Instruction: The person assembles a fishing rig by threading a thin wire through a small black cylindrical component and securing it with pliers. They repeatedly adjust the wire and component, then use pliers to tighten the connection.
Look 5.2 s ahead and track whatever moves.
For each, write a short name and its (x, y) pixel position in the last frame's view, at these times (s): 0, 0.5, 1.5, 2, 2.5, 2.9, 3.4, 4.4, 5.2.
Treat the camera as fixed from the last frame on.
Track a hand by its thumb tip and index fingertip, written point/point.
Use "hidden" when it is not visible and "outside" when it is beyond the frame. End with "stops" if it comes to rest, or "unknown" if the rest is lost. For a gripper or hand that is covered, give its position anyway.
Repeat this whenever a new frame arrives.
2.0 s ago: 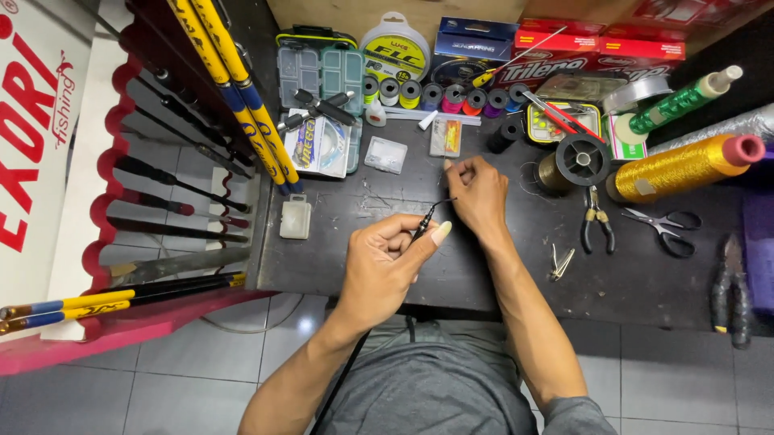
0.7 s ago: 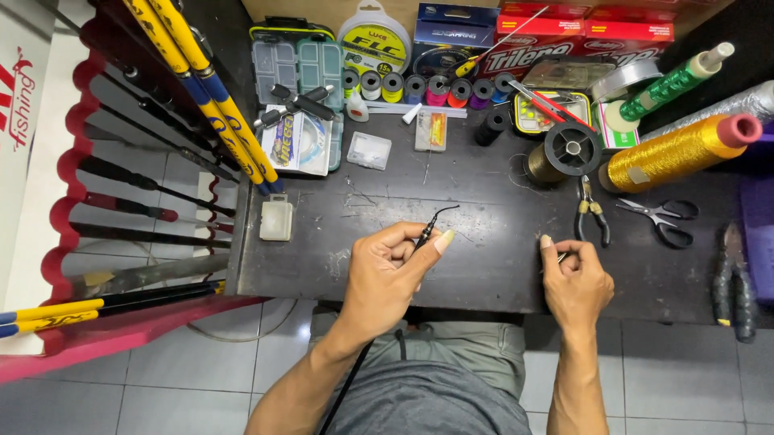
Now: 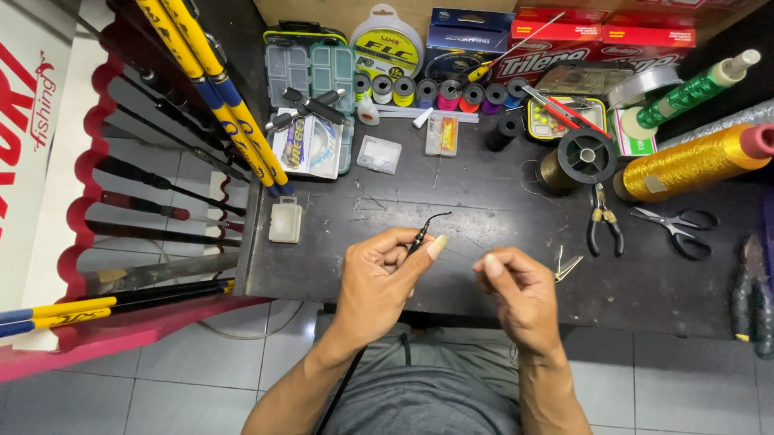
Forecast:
black fishing rod tip section: (415, 244) (404, 241) (415, 245) (423, 249) (393, 228) (383, 221) (397, 227) (411, 231) (425, 244)
left hand: (437, 246)/(436, 241) (428, 240)/(428, 245) (438, 246)/(437, 253) (445, 250)/(445, 244) (416, 228)/(415, 231) (404, 222)/(404, 224) (421, 228)/(419, 232) (431, 233)/(431, 227) (447, 246)/(446, 240)
right hand: (491, 258)/(474, 266) (660, 326)/(654, 331) (767, 369)/(753, 373) (497, 257)/(462, 215) (663, 355)/(652, 360) (737, 409)/outside (735, 399)/(727, 414) (581, 343)/(569, 325) (468, 247)/(460, 255)

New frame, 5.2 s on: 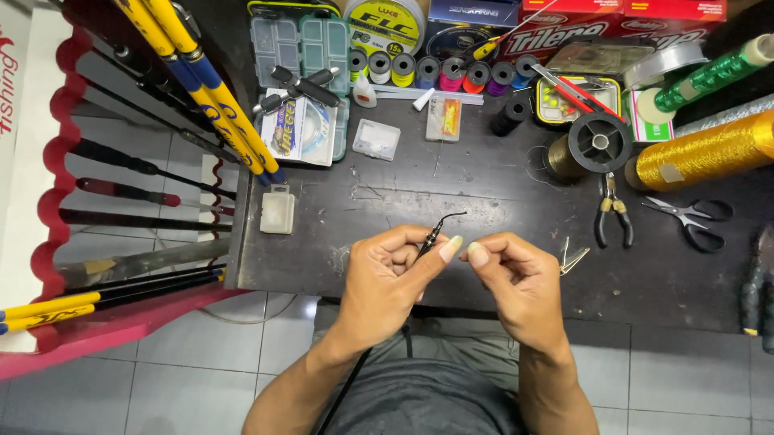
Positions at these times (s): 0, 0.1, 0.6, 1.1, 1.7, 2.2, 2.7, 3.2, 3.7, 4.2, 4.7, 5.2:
black fishing rod tip section: (426, 245) (426, 246) (427, 248) (423, 254) (420, 259) (439, 225) (471, 175) (492, 129) (517, 117) (531, 101) stops
silver nail clipper: (571, 259) (571, 259) (571, 259) (574, 259) (577, 259) (561, 219) (586, 135) (577, 119) (630, 79) (631, 83) (617, 86) (615, 88)
left hand: (449, 249)/(448, 241) (449, 249)/(447, 239) (448, 254)/(439, 227) (453, 258)/(438, 226) (459, 263)/(443, 242) (471, 230)/(465, 204) (506, 181)/(507, 180) (530, 136)/(531, 145) (567, 129)/(570, 142) (576, 120)/(590, 130) (572, 116)/(583, 145) (569, 124)/(582, 148)
right hand: (472, 248)/(462, 255) (473, 246)/(464, 253) (474, 244)/(465, 251) (515, 242)/(512, 228) (561, 244)/(581, 251) (564, 213)/(557, 224) (595, 159)/(655, 88) (569, 160)/(638, 115) (629, 131)/(721, 65) (629, 128)/(720, 75) (609, 132)/(695, 73) (606, 136)/(693, 77)

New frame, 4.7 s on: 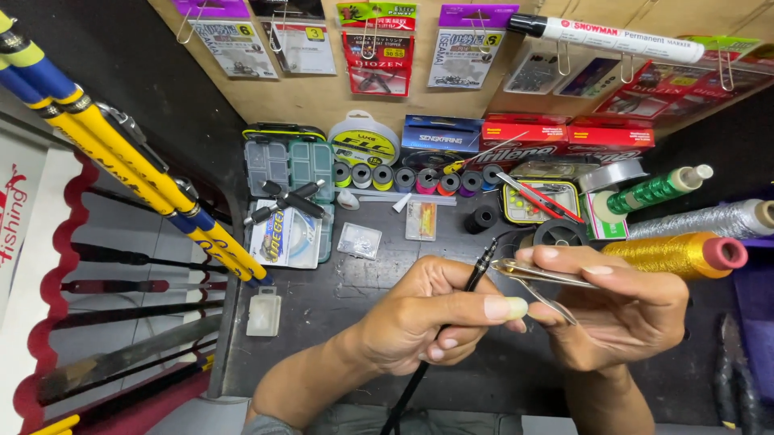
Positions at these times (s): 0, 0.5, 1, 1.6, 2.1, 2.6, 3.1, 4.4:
black fishing rod tip section: (470, 284) (472, 285) (474, 288) (473, 291) (473, 294) (472, 299) stops
left hand: (505, 308)/(518, 329) (505, 310)/(518, 328) (507, 313)/(521, 331) (508, 318)/(521, 339) (511, 321)/(523, 342) (513, 329)/(528, 347) (518, 329)/(529, 347) (523, 336)/(530, 350)
right hand: (540, 312)/(600, 273) (539, 313)/(598, 277) (542, 323)/(598, 281) (585, 320)/(598, 283) (539, 317)/(600, 288) (538, 314)/(599, 288) (547, 319)/(607, 284) (536, 320)/(607, 294)

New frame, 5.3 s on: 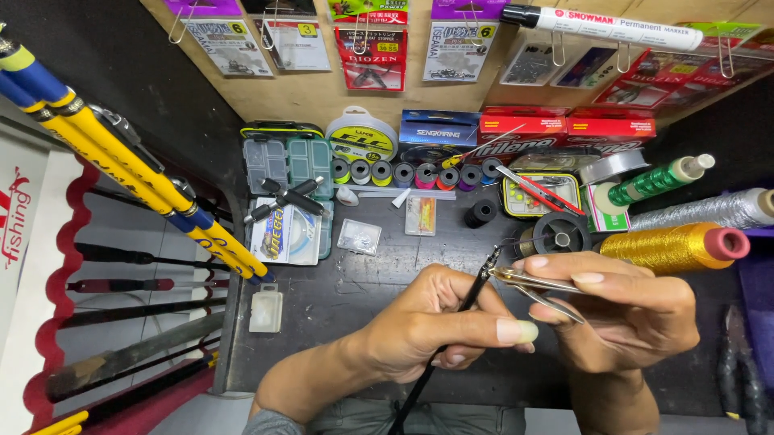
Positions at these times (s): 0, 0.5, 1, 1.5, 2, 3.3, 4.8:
black fishing rod tip section: (470, 297) (468, 298) (465, 295) (448, 277) (425, 310) (362, 365) (377, 381)
silver nail clipper: (537, 284) (580, 280) (621, 284) (506, 290) (488, 330) (472, 340) (472, 340)
thin wire threader: (417, 250) (417, 250) (417, 250) hidden hidden hidden (367, 274)
left hand: (519, 332)/(524, 346) (518, 329)/(520, 341) (519, 321)/(524, 331) (507, 285)/(503, 304) (479, 314)/(480, 316) (402, 368)/(399, 386) (418, 374)/(416, 388)
right hand: (536, 306)/(598, 282) (590, 309)/(657, 269) (648, 308)/(646, 286) (486, 299)/(508, 310) (498, 312)/(480, 312) (403, 262)/(421, 265) (376, 257)/(384, 263)

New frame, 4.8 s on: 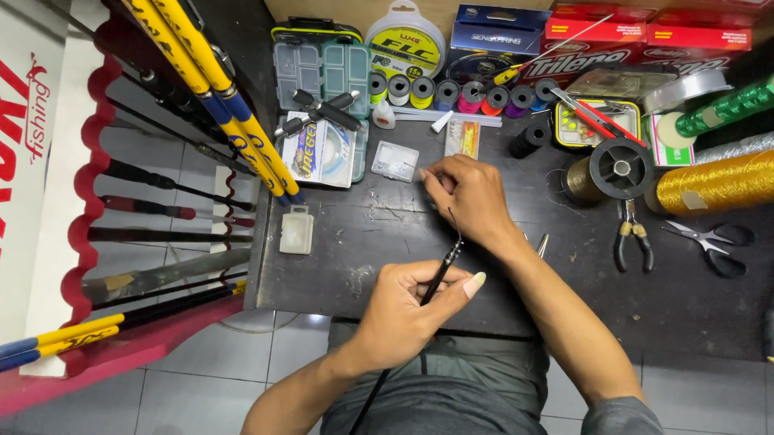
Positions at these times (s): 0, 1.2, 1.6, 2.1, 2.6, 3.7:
black fishing rod tip section: (432, 288) (435, 293) (435, 293) (436, 293) (431, 285) (444, 267)
thin wire threader: (422, 180) (474, 275) (475, 274) (478, 273) (494, 213) (418, 189)
left hand: (479, 281)/(474, 297) (481, 290)/(490, 292) (483, 289)/(489, 293) (484, 290)/(486, 299) (472, 281)/(473, 283) (477, 268)/(470, 279)
right hand: (423, 174)/(430, 182) (493, 282)/(501, 283) (496, 283)/(502, 284) (500, 284)/(507, 285) (506, 222)/(510, 225) (421, 177)/(423, 181)

